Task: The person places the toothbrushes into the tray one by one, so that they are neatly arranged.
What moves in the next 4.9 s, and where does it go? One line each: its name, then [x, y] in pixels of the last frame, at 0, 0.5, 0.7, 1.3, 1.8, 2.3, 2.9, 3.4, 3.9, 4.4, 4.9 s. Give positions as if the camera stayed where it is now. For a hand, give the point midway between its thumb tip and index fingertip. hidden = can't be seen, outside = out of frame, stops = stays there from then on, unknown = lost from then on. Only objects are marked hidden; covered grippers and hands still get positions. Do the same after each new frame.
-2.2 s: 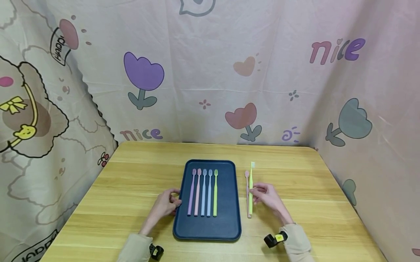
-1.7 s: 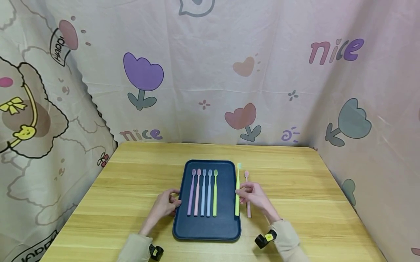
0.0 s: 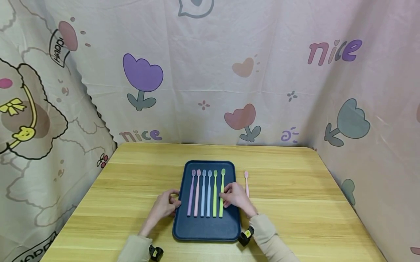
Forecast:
right hand: [217, 195] [217, 194] [217, 194] [217, 195] [217, 195] [217, 196] [217, 195] [242, 192] [246, 196] stops

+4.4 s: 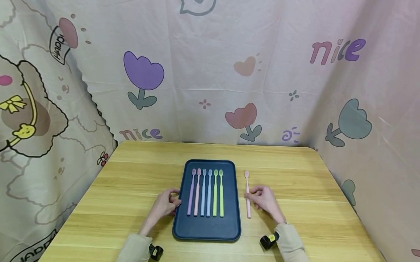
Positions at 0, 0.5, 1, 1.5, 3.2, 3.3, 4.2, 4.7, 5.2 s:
pink toothbrush: [248, 194] [250, 194] [251, 194] [251, 193] [232, 192] [232, 192] [230, 194] stops
right hand: [245, 197] [245, 198] [246, 198] [247, 196] [228, 195] [228, 194] [225, 195] stops

